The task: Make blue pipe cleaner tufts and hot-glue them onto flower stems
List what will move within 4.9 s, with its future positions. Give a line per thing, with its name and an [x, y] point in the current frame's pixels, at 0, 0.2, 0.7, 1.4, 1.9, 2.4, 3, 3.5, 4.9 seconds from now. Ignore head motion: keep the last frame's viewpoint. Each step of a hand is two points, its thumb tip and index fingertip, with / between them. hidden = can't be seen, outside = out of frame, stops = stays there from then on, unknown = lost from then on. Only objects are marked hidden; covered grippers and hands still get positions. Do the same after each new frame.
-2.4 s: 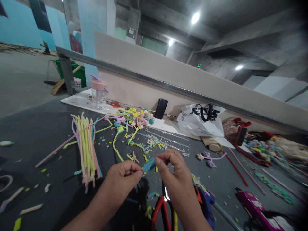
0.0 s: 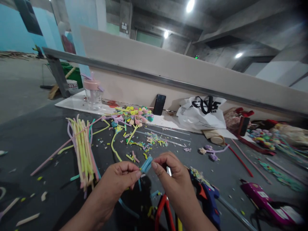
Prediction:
blue pipe cleaner tuft with stem: [146, 165] [146, 166] [147, 167] [149, 169] [150, 169] [149, 169] [148, 168] [150, 169] [162, 181]
left hand: [143, 172]/[141, 176] [143, 173]/[141, 177] [144, 174]/[143, 180] [144, 175]/[143, 181] [145, 176]/[143, 181] [144, 175]/[142, 181] [144, 175]/[142, 181] [145, 177]/[143, 183] [142, 188]/[153, 184]
right hand: [155, 162]/[154, 168] [155, 163]/[154, 169] [155, 164]/[153, 168] [158, 164]/[155, 163] [153, 173]/[157, 163] [154, 174]/[157, 163] [156, 172]/[158, 163] [152, 173]/[156, 165] [172, 183]/[169, 172]

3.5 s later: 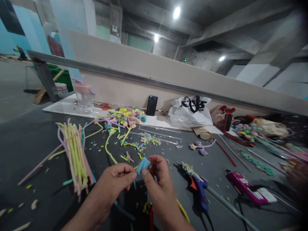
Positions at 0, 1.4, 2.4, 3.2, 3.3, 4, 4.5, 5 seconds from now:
blue pipe cleaner tuft with stem: [143, 166] [155, 175] [148, 176] [150, 180] [148, 180] [145, 183] [147, 181] [148, 183]
left hand: [139, 173]/[137, 179] [137, 184]/[146, 179] [138, 182]/[139, 184] [150, 171]/[145, 192] [149, 171]/[145, 192] [145, 179]/[141, 190] [143, 178]/[139, 190] [145, 182]/[140, 193]
right hand: [146, 169]/[149, 161] [163, 176]/[161, 167] [156, 179]/[156, 176] [159, 182]/[157, 182] [158, 182]/[155, 182] [154, 183]/[151, 187] [154, 182]/[150, 177] [151, 188]/[146, 175]

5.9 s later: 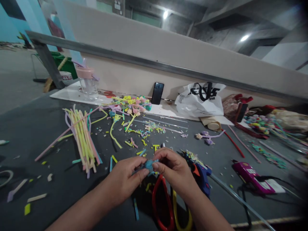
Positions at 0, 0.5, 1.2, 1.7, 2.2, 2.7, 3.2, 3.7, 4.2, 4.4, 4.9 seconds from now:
blue pipe cleaner tuft with stem: [150, 166] [150, 165] [148, 162] [144, 153] [151, 160] [151, 162] [153, 167] [152, 171] stops
left hand: [149, 170]/[150, 174] [147, 168]/[148, 176] [143, 166]/[145, 168] [142, 157]/[136, 170] [149, 165]/[142, 176] [147, 168]/[141, 177] [143, 174]/[144, 176] [148, 173]/[151, 177] [147, 172]/[140, 184] [147, 174]/[143, 183] [146, 175]/[142, 184]
right hand: [153, 164]/[154, 163] [153, 162]/[154, 162] [150, 159]/[153, 159] [154, 157]/[152, 150] [149, 168]/[151, 165] [149, 172]/[151, 169] [155, 171]/[154, 162] [154, 173]/[156, 171] [155, 173]/[154, 172] [154, 172]/[153, 170] [152, 171]/[154, 168]

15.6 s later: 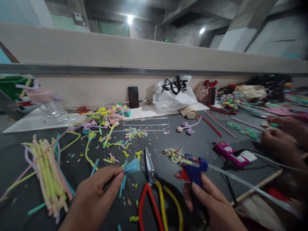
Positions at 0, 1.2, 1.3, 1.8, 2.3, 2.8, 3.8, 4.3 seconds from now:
blue pipe cleaner tuft with stem: [132, 167] [126, 166] [129, 166] [135, 172] [135, 176] [134, 178] [134, 180] [133, 187]
blue hot glue gun: [193, 168] [172, 162] stops
left hand: [124, 179]/[126, 176] [126, 173]/[119, 187] [127, 173]/[122, 186] [126, 181]/[129, 189] [129, 183]/[130, 192] [129, 186]/[130, 195] [129, 184]/[128, 197] [134, 187]/[127, 199]
right hand: [193, 183]/[183, 179] [163, 177]/[163, 176] [147, 181]/[147, 172] [136, 176]/[134, 165] [143, 175]/[140, 176] [142, 176]/[140, 180] [138, 184]/[133, 168] [138, 184]/[135, 186]

